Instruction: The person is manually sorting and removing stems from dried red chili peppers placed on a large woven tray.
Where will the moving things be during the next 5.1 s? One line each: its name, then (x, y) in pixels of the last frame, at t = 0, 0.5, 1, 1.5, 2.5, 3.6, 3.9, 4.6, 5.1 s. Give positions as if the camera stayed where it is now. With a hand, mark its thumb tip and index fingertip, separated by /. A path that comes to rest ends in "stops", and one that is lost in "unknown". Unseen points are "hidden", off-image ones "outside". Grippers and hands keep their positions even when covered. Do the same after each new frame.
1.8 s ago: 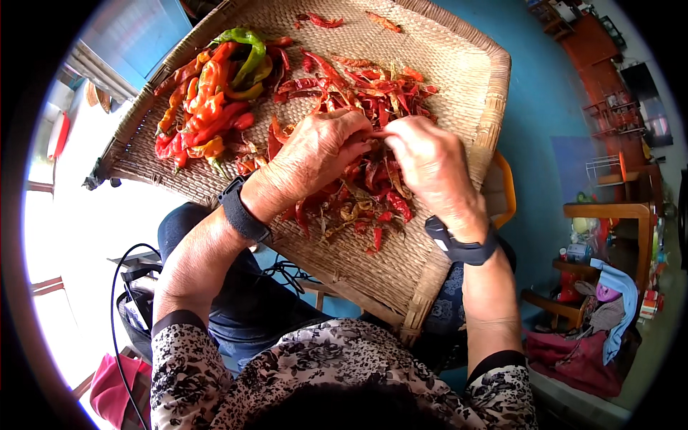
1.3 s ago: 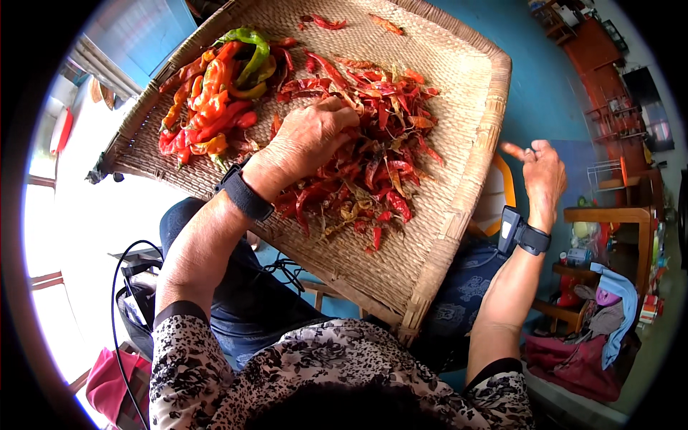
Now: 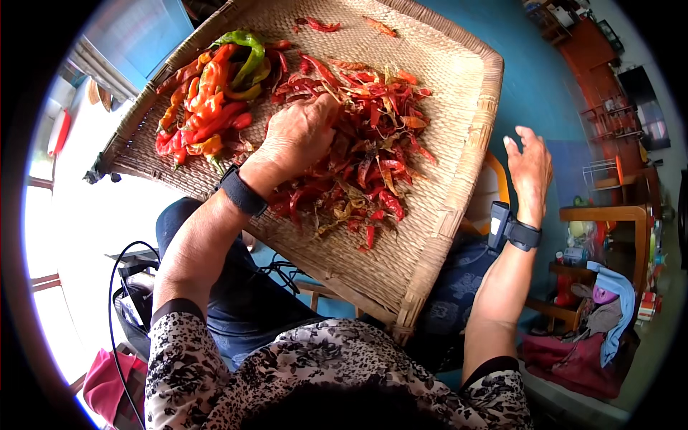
long dried orange-red chili: hidden (379, 140) (524, 109) hidden hidden hidden hidden hidden hidden
dried red chili: hidden hidden hidden hidden hidden hidden hidden (380, 114) (505, 123)
left hand: (332, 131)/(324, 113) (364, 150)/(367, 141) (348, 125)/(348, 103) (337, 133)/(351, 116) (297, 96)/(300, 71) (300, 85)/(308, 59) (308, 92)/(307, 91) (350, 113)/(348, 104) (349, 104)/(341, 99)
right hand: (509, 134)/(518, 130) (389, 149)/(380, 128) (494, 108)/(497, 105) (485, 133)/(491, 121) (517, 133)/(522, 124) (393, 142)/(388, 128) (397, 133)/(392, 117) (392, 124)/(392, 109) (515, 128)/(519, 127)

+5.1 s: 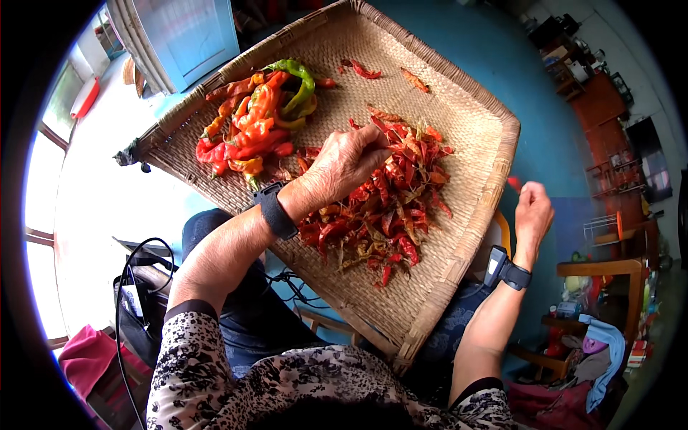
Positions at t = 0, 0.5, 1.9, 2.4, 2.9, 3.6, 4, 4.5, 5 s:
broad dried red chili: hidden hidden (411, 142) (427, 173) hidden hidden hidden hidden hidden
dried red chili: hidden hidden hidden hidden hidden hidden hidden (407, 174) (510, 210)
left hand: (387, 155)/(380, 149) (412, 194)/(411, 189) (382, 132)/(389, 132) (400, 152)/(409, 149) (373, 181)/(381, 169) (375, 175)/(385, 157) (366, 173)/(376, 165) (402, 180)/(405, 164) (364, 185)/(364, 173)
right hand: (524, 190)/(527, 188) (412, 195)/(418, 181) (518, 190)/(531, 178) (429, 178)/(431, 172) (515, 199)/(520, 195) (502, 173)/(504, 168) (521, 199)/(526, 193) (410, 191)/(417, 178) (514, 210)/(522, 202)

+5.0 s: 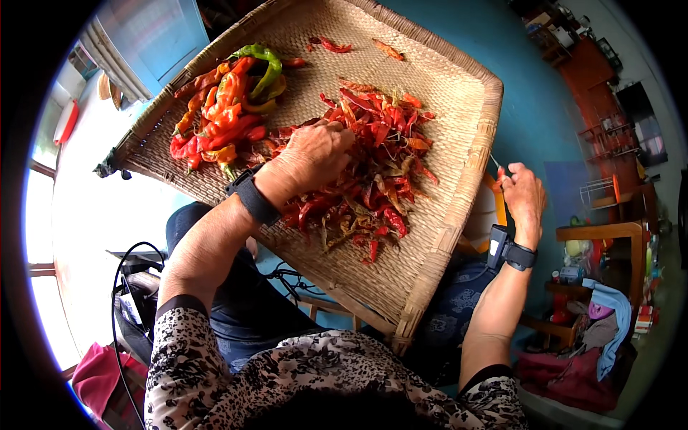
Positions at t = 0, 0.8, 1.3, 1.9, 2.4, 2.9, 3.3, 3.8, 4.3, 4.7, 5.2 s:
long dried red chili: hidden (377, 155) (380, 157) (387, 150) (506, 159) hidden hidden hidden hidden hidden hidden
dried red chili: hidden hidden hidden hidden hidden (390, 154) (489, 134) hidden hidden hidden hidden
slender dried orange-red chili: hidden hidden hidden hidden hidden hidden hidden hidden (393, 132) (502, 125) hidden
left hand: (342, 159)/(342, 147) (340, 140)/(343, 128) (353, 155)/(350, 145) (375, 144)/(375, 134) (340, 147)/(343, 139) (365, 156)/(369, 146) (359, 157)/(359, 135) (355, 150)/(355, 136) (376, 149)/(372, 139) (354, 132)/(356, 120) (343, 150)/(343, 136)
right hand: (505, 172)/(512, 164) (513, 137)/(514, 135) (475, 155)/(481, 139) (387, 174)/(399, 170) (507, 177)/(513, 179) (403, 164)/(403, 137) (490, 138)/(492, 135) (513, 161)/(518, 159) (385, 146)/(389, 153) (494, 128)/(490, 133) (473, 154)/(479, 147)

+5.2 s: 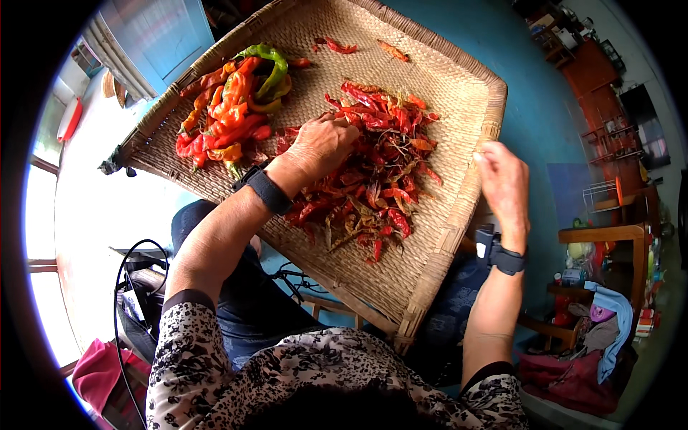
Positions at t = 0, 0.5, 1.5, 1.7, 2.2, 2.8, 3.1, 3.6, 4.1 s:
wrinkled dried red chili: hidden hidden (385, 144) (391, 143) (502, 176) hidden hidden hidden hidden
dried orange-red chili: hidden hidden hidden hidden hidden (375, 152) (418, 144) hidden hidden
left hand: (346, 150)/(347, 136) (368, 158)/(357, 152) (365, 135)/(363, 130) (376, 138)/(375, 130) (315, 160)/(317, 141) (361, 166)/(363, 153) (338, 154)/(343, 136) (348, 167)/(356, 158) (358, 154)/(359, 149)
right hand: (476, 154)/(482, 147) (387, 168)/(389, 149) (387, 157)/(392, 140) (389, 146)/(396, 143) (510, 172)/(515, 175) (385, 165)/(387, 147) (433, 147)/(439, 148) (510, 178)/(516, 177) (394, 161)/(394, 144)

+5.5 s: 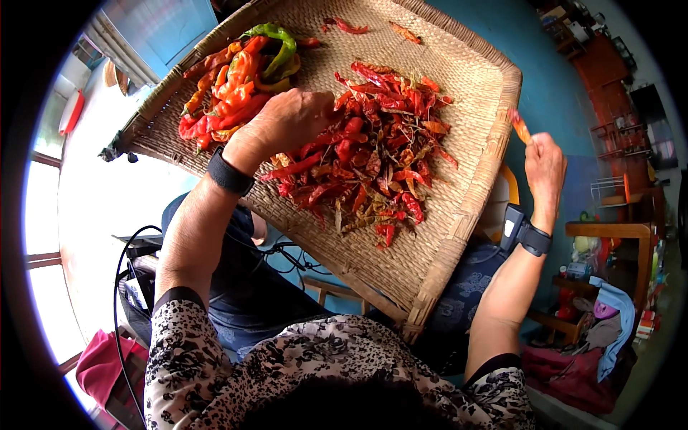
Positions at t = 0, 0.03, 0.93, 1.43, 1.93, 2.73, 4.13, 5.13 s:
dried bright red chili: hidden hidden hidden hidden (386, 116) (524, 155) hidden hidden
left hand: (318, 112)/(317, 108) (320, 119)/(319, 114) (367, 128)/(368, 116) (310, 145)/(310, 128) (366, 131)/(370, 118) (350, 142)/(346, 122) (347, 133)/(348, 120) (354, 115)/(361, 99)
right hand: (528, 137)/(529, 141) (528, 145)/(531, 150) (433, 127)/(438, 139) (518, 161)/(525, 155) (397, 140)/(405, 124) (518, 161)/(525, 165) (535, 155)/(538, 157) (460, 125)/(462, 129)

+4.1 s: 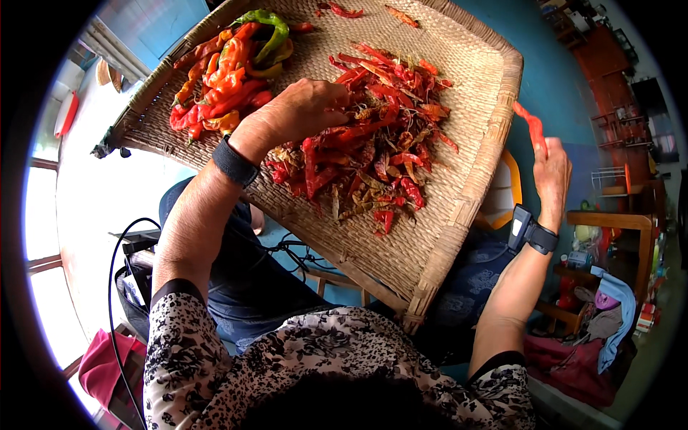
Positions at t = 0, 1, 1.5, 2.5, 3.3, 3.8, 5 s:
thin dried red chili: hidden (469, 89) (530, 139) hidden hidden hidden hidden
left hand: (343, 118)/(343, 105) (348, 98)/(356, 82) (324, 148)/(328, 131) (276, 108)/(288, 93) (330, 117)/(335, 104) (393, 148)/(403, 134) (368, 163)/(384, 130)
right hand: (537, 141)/(540, 143) (460, 107)/(462, 113) (524, 150)/(528, 155) (509, 103)/(507, 100) (467, 115)/(468, 103) (404, 146)/(403, 129) (527, 136)/(530, 141)

